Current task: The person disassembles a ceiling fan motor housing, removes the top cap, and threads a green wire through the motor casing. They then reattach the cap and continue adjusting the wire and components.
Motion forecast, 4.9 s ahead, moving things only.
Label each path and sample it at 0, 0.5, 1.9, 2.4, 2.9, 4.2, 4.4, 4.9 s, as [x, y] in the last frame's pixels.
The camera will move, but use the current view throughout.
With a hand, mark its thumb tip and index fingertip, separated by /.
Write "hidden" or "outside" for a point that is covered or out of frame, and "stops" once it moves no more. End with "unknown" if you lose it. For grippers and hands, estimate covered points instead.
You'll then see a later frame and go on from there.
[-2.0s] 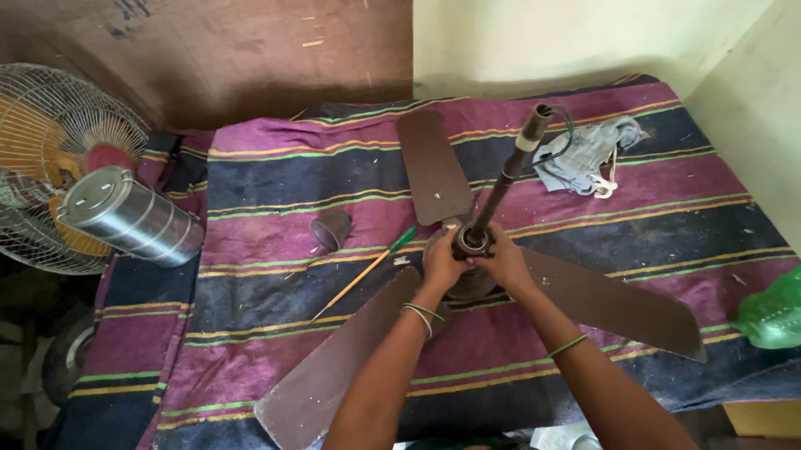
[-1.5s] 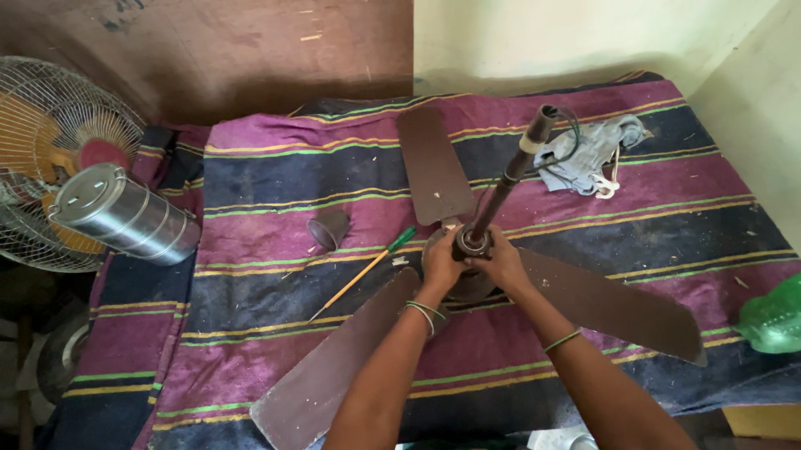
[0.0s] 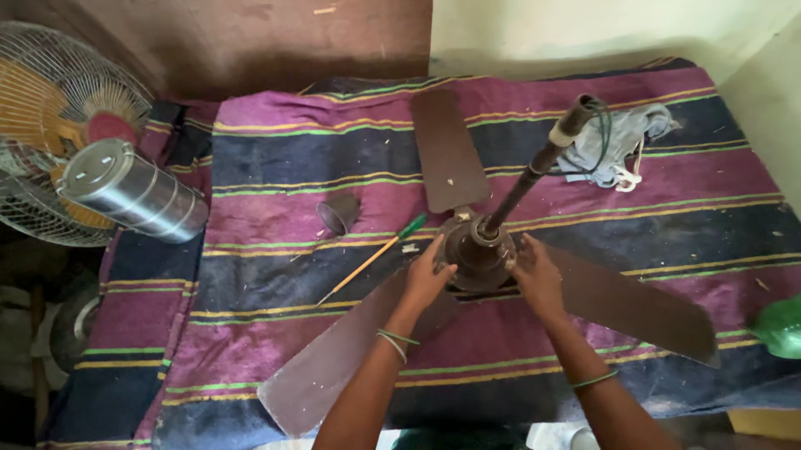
left hand: [453, 271]/[439, 237] [476, 272]/[461, 233] [491, 270]/[478, 219] [491, 270]/[477, 220] [481, 259]/[467, 215] [478, 264]/[470, 222] [480, 270]/[474, 229] [467, 269]/[462, 228]
right hand: [510, 266]/[527, 237] [485, 245]/[507, 213] [483, 245]/[507, 223] [484, 239]/[507, 216] [488, 239]/[524, 204] [490, 242]/[511, 214] stops

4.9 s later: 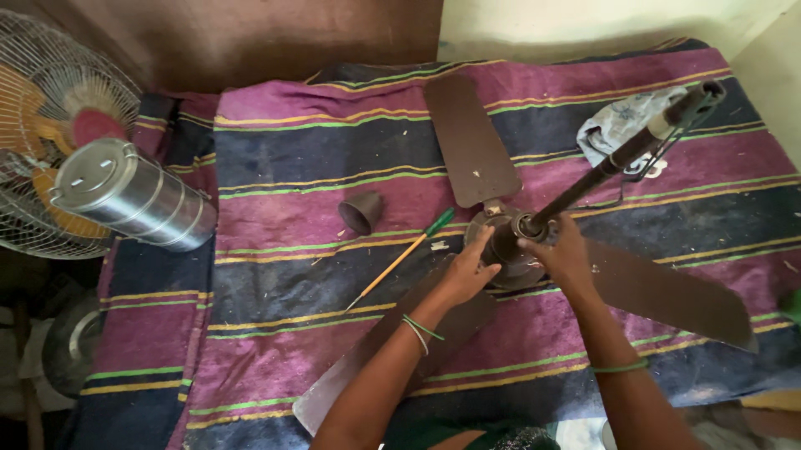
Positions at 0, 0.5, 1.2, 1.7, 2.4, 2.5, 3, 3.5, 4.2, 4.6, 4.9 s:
dark brown cup-shaped fan canopy: [360, 212] [360, 212] [360, 212] [360, 212] [360, 212] [360, 212] [360, 212] [360, 212] [364, 208] [462, 199] [549, 232]
left hand: [499, 267]/[490, 224] [525, 262]/[520, 217] [529, 265]/[517, 222] [534, 270]/[515, 226] [535, 267]/[510, 227] [538, 268]/[512, 227] [531, 275]/[510, 234] [527, 271]/[513, 229] [380, 213]/[369, 202] [438, 216]/[434, 189] [520, 238]/[519, 202]
right hand: [519, 242]/[545, 210] [521, 235]/[541, 217] [521, 242]/[526, 227] [529, 241]/[542, 218] [535, 242]/[548, 210] [534, 241]/[550, 200] [530, 233]/[539, 215] [524, 233]/[539, 216] [529, 252]/[530, 241] [518, 247]/[533, 209] [529, 267]/[559, 195]

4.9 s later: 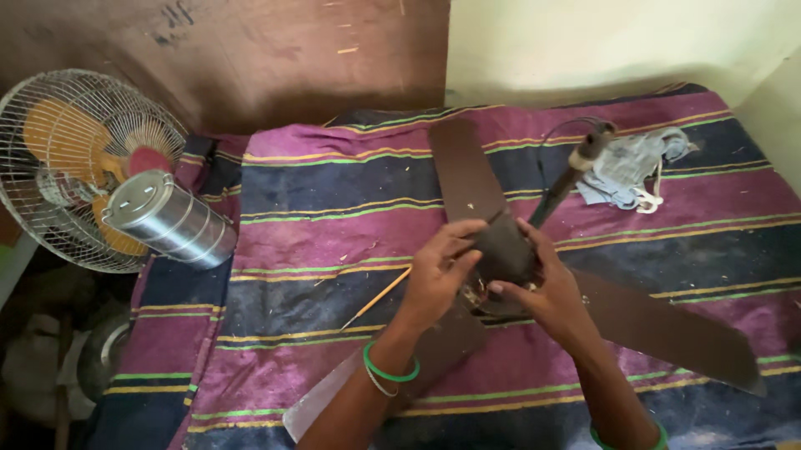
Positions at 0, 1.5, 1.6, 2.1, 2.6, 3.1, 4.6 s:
dark brown cup-shaped fan canopy: [503, 250] [697, 215] [709, 209] outside outside outside [657, 198]
green wire: [544, 148] [546, 233] [556, 244] [425, 214] [628, 142] [652, 145] [513, 210]
left hand: [479, 255]/[479, 224] [547, 236]/[557, 217] [560, 245]/[568, 231] [496, 185]/[569, 75] [637, 133]/[638, 58] [629, 174]/[657, 121] [630, 252]/[593, 158]
right hand: [493, 285]/[520, 220] [621, 250]/[776, 194] [628, 248]/[784, 185] [673, 192]/outside [709, 157]/outside outside [661, 227]/[654, 169]

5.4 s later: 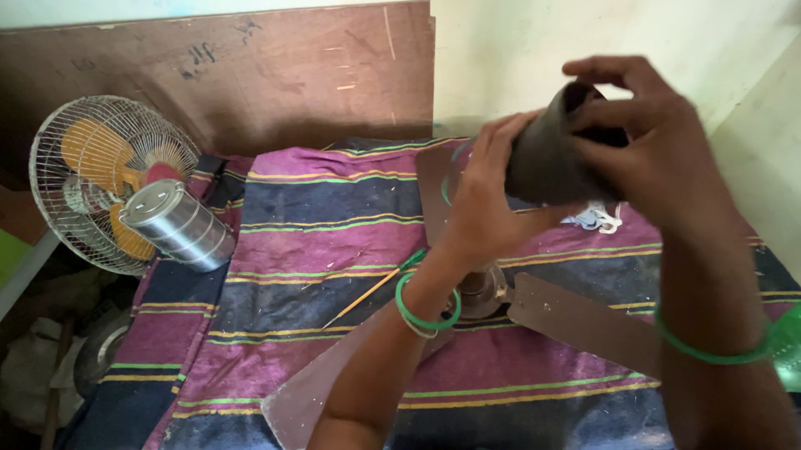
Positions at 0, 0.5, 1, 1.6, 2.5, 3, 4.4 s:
dark brown cup-shaped fan canopy: [563, 148] [578, 113] [536, 141] [546, 140] [575, 129] [556, 99] [533, 123]
green wire: [451, 169] [451, 163] [680, 89] [544, 236] [755, 150] [763, 111] [680, 196]
left hand: [580, 207]/[536, 110] [597, 174]/[537, 79] [554, 193]/[496, 108] [560, 185]/[512, 108] [589, 183]/[539, 98] [564, 150]/[529, 87] [554, 174]/[491, 85]
right hand: [571, 144]/[565, 125] [592, 86]/[608, 47] [798, 32]/[707, 52] [602, 132]/[588, 89] [673, 130]/[646, 135] [714, 106]/[673, 121] [642, 177]/[626, 175]

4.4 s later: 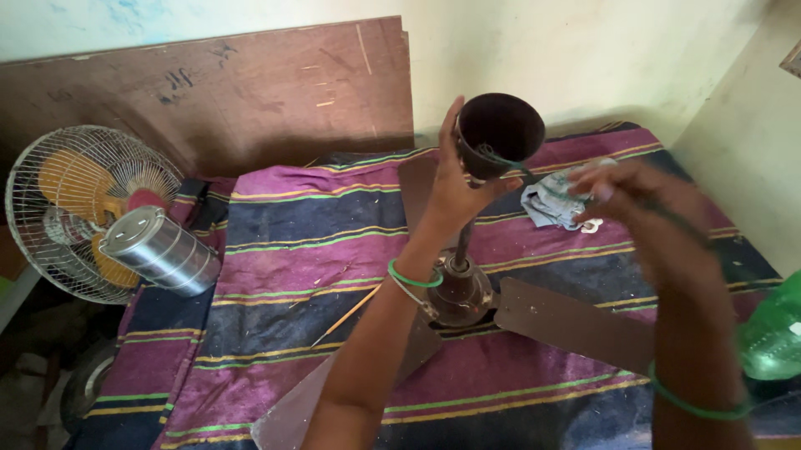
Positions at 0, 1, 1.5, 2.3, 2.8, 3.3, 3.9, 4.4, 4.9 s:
dark brown cup-shaped fan canopy: [497, 135] [484, 170] [488, 202] [474, 219] [468, 228] [467, 240] [465, 242] [463, 245] [460, 249]
green wire: [638, 200] [626, 194] [613, 198] [505, 194] stops
left hand: [521, 184]/[455, 100] [499, 206]/[456, 137] [492, 228]/[469, 171] [481, 251]/[453, 190] [468, 257]/[448, 201] [461, 267]/[450, 218] [459, 273]/[444, 219] [465, 271]/[445, 222] [456, 282]/[432, 238]
right hand: [601, 184]/[587, 182] [576, 176]/[575, 176] [566, 184]/[570, 182] [494, 252]/[510, 206] [484, 251]/[497, 212] [480, 260]/[484, 224] [480, 263]/[493, 224] [474, 266]/[488, 227] [479, 237]/[501, 199]

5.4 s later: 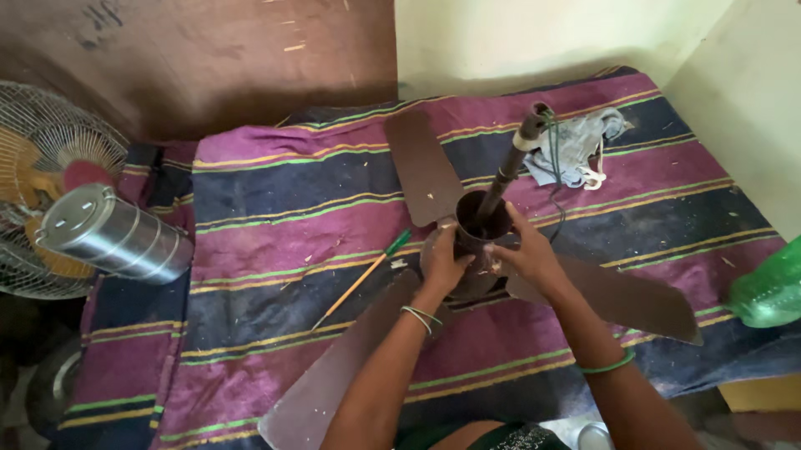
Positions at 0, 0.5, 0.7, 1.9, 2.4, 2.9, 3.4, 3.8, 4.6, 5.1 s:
dark brown cup-shaped fan canopy: [483, 220] [486, 229] [486, 229] [508, 190] [560, 98] [694, 7] outside outside [753, 154] [637, 206]
green wire: [556, 169] [556, 169] [556, 169] [556, 169] [717, 78] outside [533, 175] stops
left hand: [473, 257]/[458, 225] [480, 265]/[460, 220] [479, 264]/[458, 215] [530, 222]/[483, 160] [587, 135]/[527, 46] [691, 97]/outside outside outside [717, 225]/[701, 183] [613, 227]/[583, 170]
right hand: [489, 249]/[512, 202] [503, 256]/[530, 201] [520, 264]/[543, 211] [530, 216]/[538, 163] [706, 62]/[644, 36] [790, 25]/outside outside outside [772, 189]/outside [719, 213]/[705, 193]

